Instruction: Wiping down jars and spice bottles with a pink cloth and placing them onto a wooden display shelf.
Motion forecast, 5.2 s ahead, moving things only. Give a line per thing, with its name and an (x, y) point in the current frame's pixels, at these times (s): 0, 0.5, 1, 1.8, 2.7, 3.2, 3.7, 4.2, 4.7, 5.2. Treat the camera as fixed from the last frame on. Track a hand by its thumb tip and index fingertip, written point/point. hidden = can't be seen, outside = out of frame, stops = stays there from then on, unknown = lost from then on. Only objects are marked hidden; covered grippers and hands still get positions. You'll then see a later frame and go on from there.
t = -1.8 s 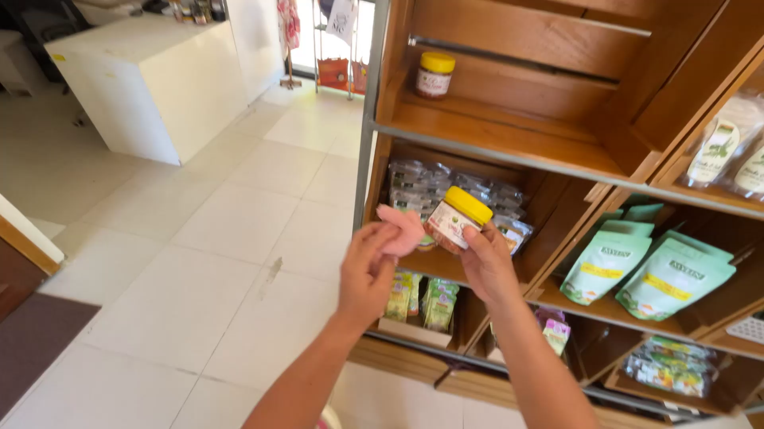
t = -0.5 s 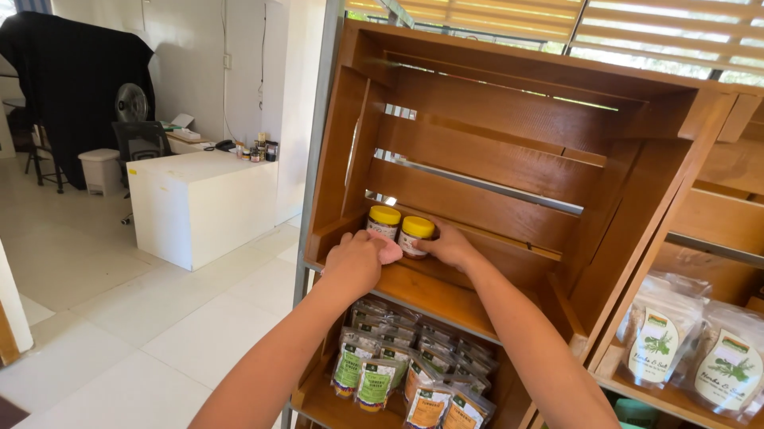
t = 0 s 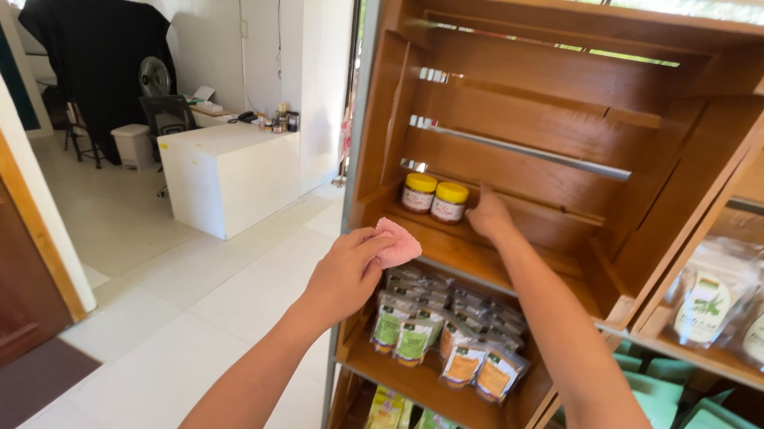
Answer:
pink cloth: (398, 243) (295, 360) outside outside outside outside outside outside outside outside
left hand: (374, 263)/(394, 245) (285, 376)/(293, 339) outside outside outside outside outside outside outside outside
right hand: (468, 211)/(483, 184) (358, 350)/(362, 318) outside outside outside outside outside outside outside outside

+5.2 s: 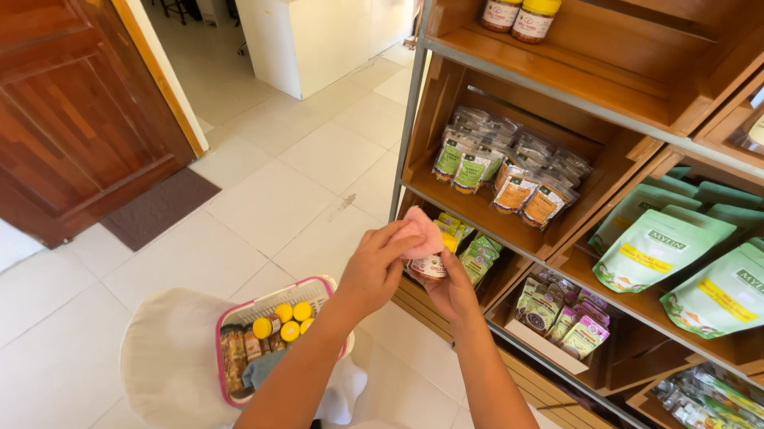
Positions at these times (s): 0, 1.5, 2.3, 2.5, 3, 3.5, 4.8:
pink cloth: (419, 235) (399, 138) (413, 143) (421, 160) (413, 146) (420, 161) (375, 161)
yellow-lidded jar: (432, 260) (427, 165) (440, 169) (441, 168) (439, 173) (438, 166) (419, 142)
left hand: (396, 258)/(427, 240) (380, 161)/(401, 141) (391, 169)/(414, 142) (393, 178)/(422, 163) (394, 169)/(414, 144) (396, 183)/(422, 166) (376, 160)/(384, 134)
right hand: (449, 250)/(431, 242) (452, 156)/(432, 160) (449, 168)/(439, 170) (461, 163)/(440, 166) (459, 169)/(439, 172) (449, 163)/(430, 166) (408, 154)/(433, 138)

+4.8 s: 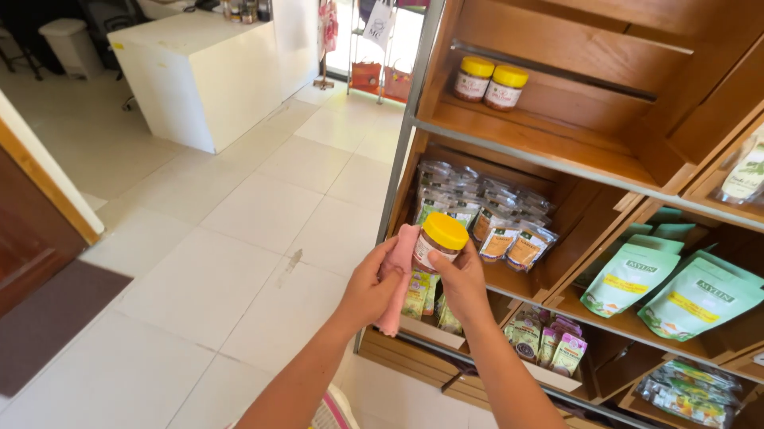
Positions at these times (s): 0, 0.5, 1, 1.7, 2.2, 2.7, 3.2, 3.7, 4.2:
pink cloth: (398, 274) (455, 125) (417, 107) (456, 117) (454, 128) (452, 142) (403, 273) (382, 368) outside
yellow-lidded jar: (439, 242) (534, 122) (510, 94) (473, 91) (469, 85) (473, 85) (473, 85) (473, 85) hidden
left hand: (400, 274)/(399, 239) (446, 154)/(457, 153) (495, 86)/(461, 108) (461, 99)/(453, 105) (462, 98)/(453, 101) (447, 141)/(453, 121) (413, 280)/(410, 257) (389, 383)/(387, 360) outside/(328, 427)
right hand: (427, 254)/(445, 229) (527, 130)/(538, 112) (498, 103)/(509, 93) (476, 111)/(484, 88) (471, 106)/(478, 87) (482, 147)/(491, 117) (418, 261)/(419, 246) (388, 356)/(382, 331) (340, 419)/(338, 416)

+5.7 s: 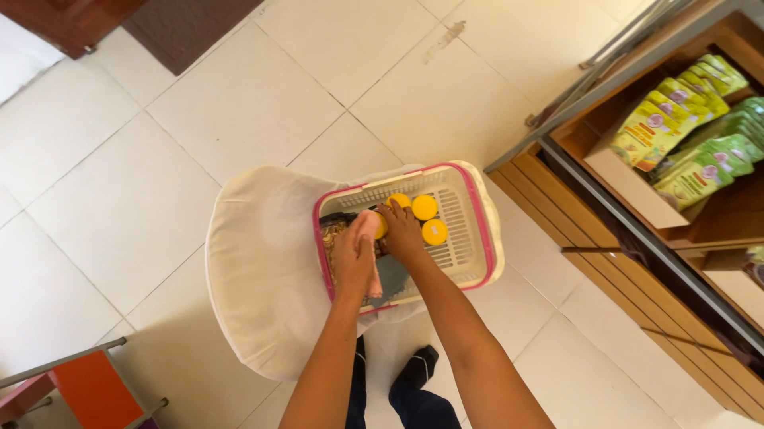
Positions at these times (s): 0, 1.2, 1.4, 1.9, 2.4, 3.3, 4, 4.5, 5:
pink cloth: (368, 244) (518, 337) (594, 355) outside outside outside hidden outside hidden
yellow-lidded jar: (380, 224) (545, 343) (605, 410) outside outside outside outside outside outside
left hand: (366, 239)/(364, 211) (491, 354)/(542, 351) (556, 375)/(619, 359) outside outside outside unknown
right hand: (384, 239)/(380, 206) (487, 335)/(534, 277) (522, 375)/(577, 311) (643, 428)/(674, 365) outside outside outside outside outside

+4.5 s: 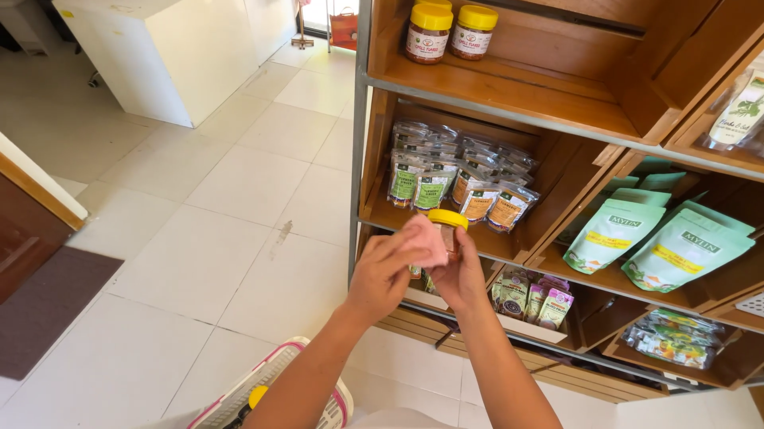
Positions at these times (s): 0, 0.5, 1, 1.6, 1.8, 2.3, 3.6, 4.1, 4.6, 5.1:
pink cloth: (424, 242) (421, 228) (416, 278) (366, 263) (354, 245) (400, 142) (379, 50) (428, 98) (374, 265) (364, 333)
yellow-lidded jar: (446, 234) (444, 235) (451, 227) (435, 222) (414, 223) (500, 97) (467, 44) (476, 61) stops
left hand: (403, 261)/(432, 256) (411, 250)/(426, 222) (416, 261)/(412, 236) (357, 251)/(366, 233) (356, 233)/(358, 192) (401, 117)/(395, 151) (433, 54)/(426, 58) (418, 93)/(437, 72) (357, 265)/(373, 251) (354, 352)/(356, 323)
right hand: (464, 227)/(443, 229) (468, 227)/(441, 228) (465, 234)/(461, 208) (416, 231)/(441, 212) (396, 234)/(421, 212) (497, 103)/(506, 84) (463, 56)/(478, 29) (459, 112)/(465, 65) (399, 269)/(386, 256) (382, 331)/(381, 309)

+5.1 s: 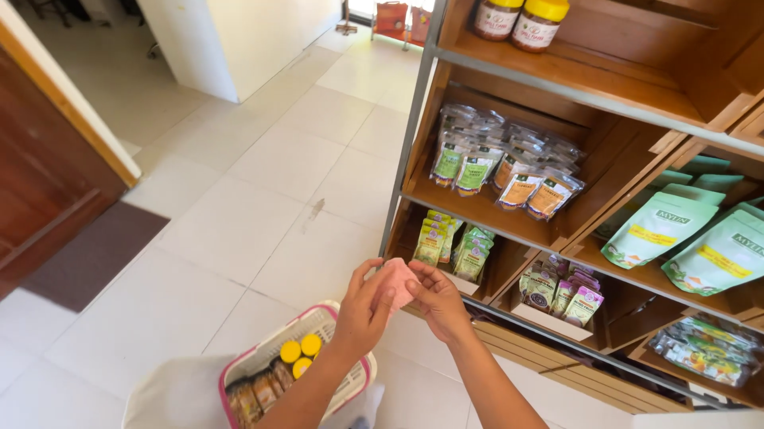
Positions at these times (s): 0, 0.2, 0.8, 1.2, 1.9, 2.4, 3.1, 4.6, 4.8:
pink cloth: (398, 282) (406, 322) (352, 399) (245, 404) (287, 384) (286, 384) (293, 372) (510, 367) (489, 344)
yellow-lidded jar: hidden (317, 361) (317, 361) (317, 361) (317, 361) (318, 368) (318, 368) (499, 339) (494, 332)
left hand: (390, 295)/(392, 268) (405, 343)/(401, 313) (362, 413)/(351, 377) (250, 418)/(240, 392) (287, 382)/(283, 368) (287, 379)/(283, 368) (295, 387)/(294, 361) (505, 389)/(517, 358) (493, 357)/(490, 323)
right hand: (413, 284)/(411, 266) (419, 318)/(419, 299) (363, 383)/(369, 365) (308, 391)/(309, 379) (327, 386)/(336, 370) (311, 381)/(323, 355) (295, 388)/(322, 351) (477, 365)/(501, 319) (484, 353)/(502, 309)

